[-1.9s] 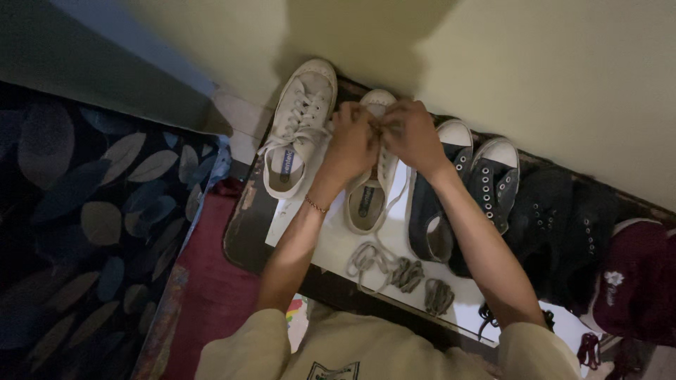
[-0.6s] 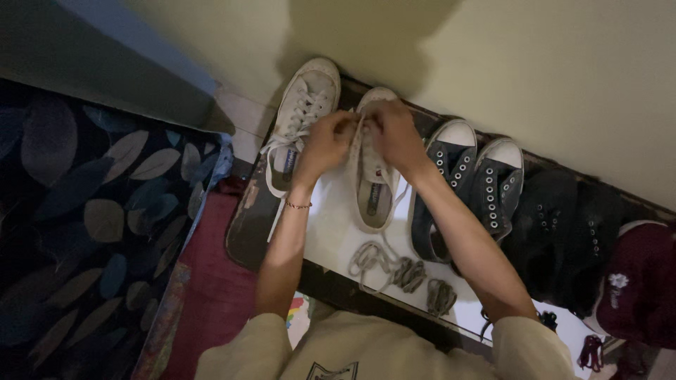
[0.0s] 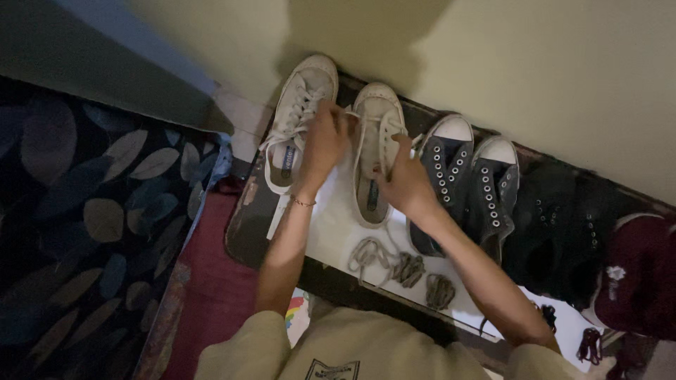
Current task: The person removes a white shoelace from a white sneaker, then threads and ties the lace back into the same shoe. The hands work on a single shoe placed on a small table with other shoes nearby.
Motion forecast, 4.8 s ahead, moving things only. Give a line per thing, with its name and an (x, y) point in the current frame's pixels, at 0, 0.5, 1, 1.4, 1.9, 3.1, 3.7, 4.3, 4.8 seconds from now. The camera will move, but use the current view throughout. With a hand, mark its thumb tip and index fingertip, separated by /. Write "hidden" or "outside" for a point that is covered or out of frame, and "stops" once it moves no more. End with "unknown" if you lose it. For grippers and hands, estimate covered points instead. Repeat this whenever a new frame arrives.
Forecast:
left hand: (342, 112)/(338, 109) (276, 102)/(273, 101) (258, 110)/(256, 105) (352, 115)/(355, 104) (356, 122)/(356, 116) (343, 112)/(344, 105) (348, 124)/(344, 120) (309, 120)/(307, 118) (325, 137)/(322, 127)
right hand: (377, 170)/(398, 133) (384, 170)/(405, 141) (385, 173)/(402, 145) (384, 173)/(397, 146) (384, 173)/(395, 148) (386, 171)/(398, 148) (386, 173)/(398, 149) (388, 172)/(398, 150) (371, 280)/(377, 261)

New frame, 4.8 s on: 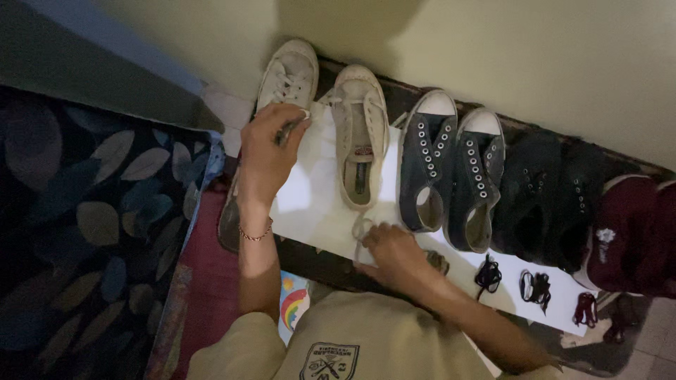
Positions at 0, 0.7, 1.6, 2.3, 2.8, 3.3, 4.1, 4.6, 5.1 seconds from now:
white shoelace: (349, 101) (366, 115) (377, 157) (366, 162) (361, 126) (357, 108) (356, 110) (354, 167) (351, 158)
left hand: (304, 124)/(301, 113) (222, 133)/(226, 129) (399, 12)/outside outside (352, 48)/(347, 40) (338, 110)/(332, 103) (338, 109)/(330, 104) outside outside
right hand: (365, 267)/(369, 247) (521, 243)/(504, 227) (675, 4)/outside unknown

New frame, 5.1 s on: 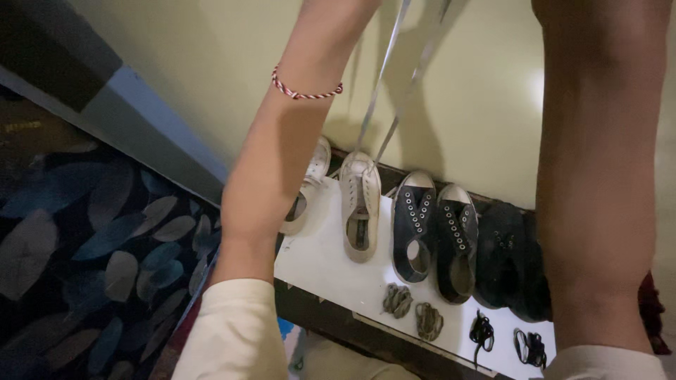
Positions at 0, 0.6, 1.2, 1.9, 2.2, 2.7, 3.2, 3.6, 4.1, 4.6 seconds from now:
white shoelace: (362, 169) (364, 142) (366, 137) stops
left hand: (390, 19)/(385, 15) (383, 29)/(376, 26) (350, 140)/(348, 133) (344, 130)/(341, 130) (343, 131)/(339, 130) (325, 114)/(317, 100) (341, 124)/(336, 124) (304, 105)/(281, 86) (349, 132)/(344, 130) (348, 135)/(347, 128)

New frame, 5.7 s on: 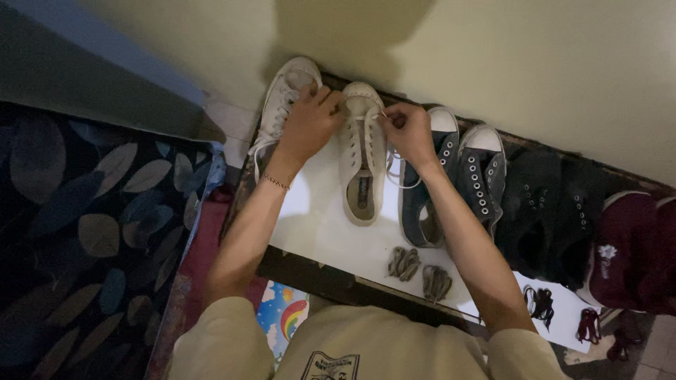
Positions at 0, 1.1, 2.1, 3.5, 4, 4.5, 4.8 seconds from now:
left hand: (336, 118)/(337, 118) (356, 153)/(342, 129) (340, 125)/(338, 123) (331, 151)/(330, 149) (333, 130)/(334, 125) (333, 148)/(331, 148) (333, 144)/(337, 138)
right hand: (380, 117)/(383, 114) (366, 130)/(368, 123) (358, 143)/(362, 127) (364, 193)/(365, 168) stops

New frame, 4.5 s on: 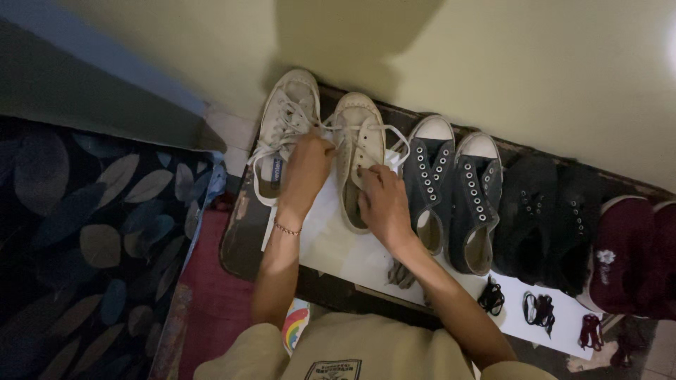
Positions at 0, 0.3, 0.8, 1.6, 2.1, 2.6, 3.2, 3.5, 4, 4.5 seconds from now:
white shoelace: (360, 128) (359, 128) (360, 129) (346, 130) (341, 132) (339, 130) (351, 127) (352, 127) (342, 132) (344, 126)
left hand: (333, 152)/(331, 151) (332, 148)/(336, 142) (336, 137)/(334, 131) (320, 154)/(313, 150) (291, 167)/(283, 163) (282, 151)/(257, 137) (337, 145)/(338, 131) (337, 137)/(335, 133) stops
right hand: (363, 195)/(362, 169) (363, 197)/(362, 170) (364, 196)/(362, 169) (363, 196)/(361, 170) (363, 194)/(361, 169) (380, 157)/(381, 139) (375, 128)/(377, 123) (374, 135)/(372, 122) (354, 141)/(351, 133) (356, 133)/(355, 131)

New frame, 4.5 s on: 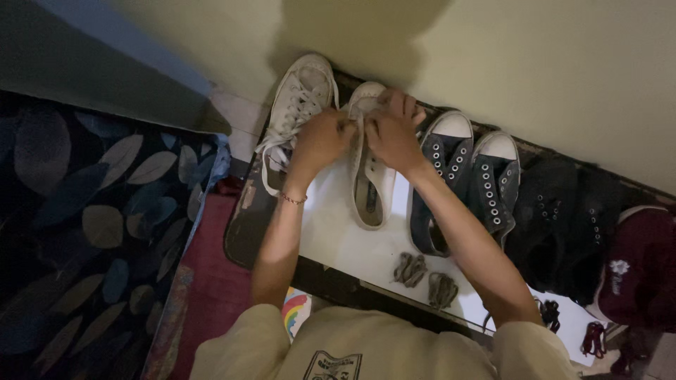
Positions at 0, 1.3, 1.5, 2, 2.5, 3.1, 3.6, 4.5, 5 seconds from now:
white shoelace: (356, 120) (356, 119) (355, 120) (357, 121) (352, 112) (349, 100) (338, 113) (317, 143) (326, 179)
left hand: (352, 127)/(346, 126) (347, 125)/(341, 129) (347, 126)/(340, 128) (342, 123)/(339, 122) (348, 114)/(350, 105) (340, 89)/(341, 75) (337, 74)/(334, 57) (297, 23)/(294, 9) (314, 72)/(317, 56)
right hand: (368, 128)/(367, 126) (365, 173)/(379, 136) (371, 175)/(383, 142) (383, 170)/(391, 148) (377, 168)/(384, 145) (343, 130)/(346, 127) (335, 166)/(342, 137) (325, 209)/(328, 204) (356, 186)/(360, 170)

